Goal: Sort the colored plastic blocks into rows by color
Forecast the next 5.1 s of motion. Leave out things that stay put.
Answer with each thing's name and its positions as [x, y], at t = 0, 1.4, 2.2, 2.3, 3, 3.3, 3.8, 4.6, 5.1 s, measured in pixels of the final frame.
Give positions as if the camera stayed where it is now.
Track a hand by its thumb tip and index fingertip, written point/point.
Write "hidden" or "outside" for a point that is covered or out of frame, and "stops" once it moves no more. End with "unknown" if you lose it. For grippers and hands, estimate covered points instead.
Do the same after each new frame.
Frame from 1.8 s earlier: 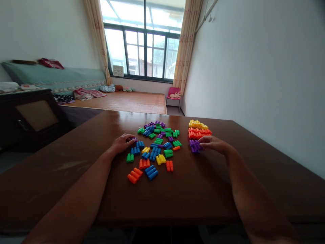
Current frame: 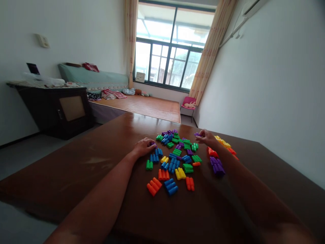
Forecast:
purple block: [198, 135] [230, 173] stops
purple block: hidden hidden hidden hidden [230, 162] [226, 165] [223, 164] stops
purple block: [190, 152] [190, 152] [190, 152] [190, 152] [190, 152] [190, 152] [190, 152] [190, 151] [233, 166]
right hand: [195, 137]/[199, 136] [208, 152]/[207, 152] unknown

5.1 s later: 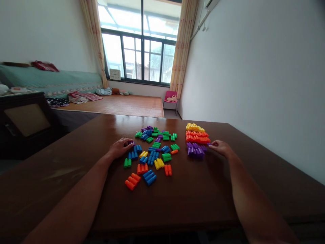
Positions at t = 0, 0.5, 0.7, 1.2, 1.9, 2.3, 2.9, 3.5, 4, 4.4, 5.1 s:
purple block: [159, 139] [159, 139] [159, 139] [159, 139] [159, 139] [178, 137] [204, 134] [210, 149] stops
purple block: hidden hidden hidden hidden hidden hidden [160, 137] [160, 137] [160, 137] [160, 136] [204, 139]
right hand: [208, 145]/[211, 146] [194, 142]/[193, 142] [166, 150]/[163, 150] [158, 149]/[158, 146] [164, 148]/[164, 146] [159, 142]/[153, 142] [203, 137]/[206, 133] [214, 149]/[216, 149] [183, 139]/[181, 138] [159, 139]/[158, 136] [205, 140]/[207, 138]

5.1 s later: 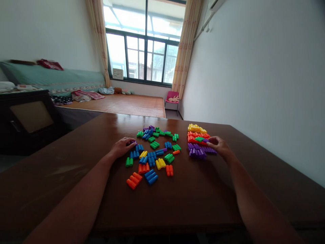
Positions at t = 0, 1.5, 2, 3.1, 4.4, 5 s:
purple block: [206, 141] [205, 149] hidden hidden hidden hidden
green block: [200, 139] [140, 144] [140, 148] hidden hidden hidden
right hand: [207, 142]/[209, 140] [203, 148]/[205, 149] [174, 146]/[174, 146] [160, 140]/[155, 136] [181, 148]/[180, 147] [155, 135]/[153, 133]

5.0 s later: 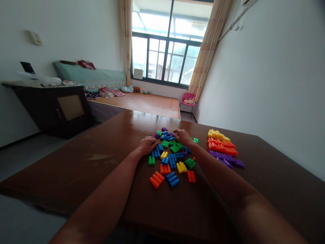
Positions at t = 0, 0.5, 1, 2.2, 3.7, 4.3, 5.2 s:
green three-tube block: [189, 164] [189, 164] [189, 164] [189, 164] [250, 156] [244, 149] [244, 150]
purple block: hidden [174, 135] [231, 151] [239, 162] stops
left hand: [158, 143]/[158, 144] [154, 140]/[157, 136] [156, 141]/[158, 131] [162, 144]/[163, 144] [158, 139]/[156, 139] [157, 138]/[155, 137] [162, 140]/[162, 138]
right hand: [175, 135]/[173, 133] [175, 135]/[174, 134] [233, 152]/[234, 150] [198, 160]/[194, 156] [247, 155]/[251, 153] [241, 150]/[243, 148] [245, 151]/[246, 144]

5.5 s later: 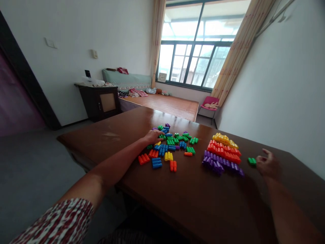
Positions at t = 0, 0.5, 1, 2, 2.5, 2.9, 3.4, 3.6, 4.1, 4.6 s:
green three-tube block: [162, 138] [192, 141] [280, 170] [255, 167] stops
small green block: hidden hidden [176, 135] [176, 135] [176, 135] [176, 135] [173, 135] [189, 136] [219, 141] [273, 170]
left hand: [163, 140]/[165, 135] [191, 148]/[198, 136] [150, 121]/[151, 118] [154, 128]/[156, 127] unknown
right hand: [260, 156]/[263, 149] [194, 147]/[192, 141] [278, 166]/[282, 169] unknown

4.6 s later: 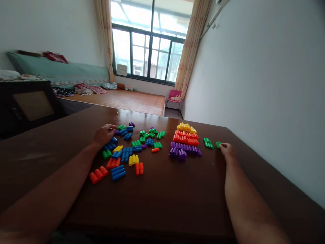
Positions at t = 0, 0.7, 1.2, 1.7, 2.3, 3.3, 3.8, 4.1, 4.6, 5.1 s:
green three-tube block: [144, 138] [144, 138] [142, 138] [140, 138] [157, 140] [218, 148] stops
green three-tube block: [136, 144] [136, 144] [136, 144] [136, 144] [136, 144] [136, 144] [127, 144] [136, 140] [156, 142] [225, 147]
left hand: [115, 131]/[117, 129] [115, 132]/[117, 130] [140, 142]/[145, 140] [136, 141]/[141, 139] [152, 148]/[153, 144] [132, 138]/[135, 137] [126, 146]/[136, 142] [137, 145]/[144, 134] [151, 153]/[157, 139] [135, 134]/[138, 129]
right hand: [219, 144]/[219, 145] [215, 145]/[216, 146] [222, 145]/[221, 144] [220, 138]/[219, 135] [158, 143]/[155, 138] [224, 146]/[223, 147] [222, 141]/[220, 138] [208, 131]/[207, 128] [163, 142]/[161, 138] [229, 147]/[230, 148]

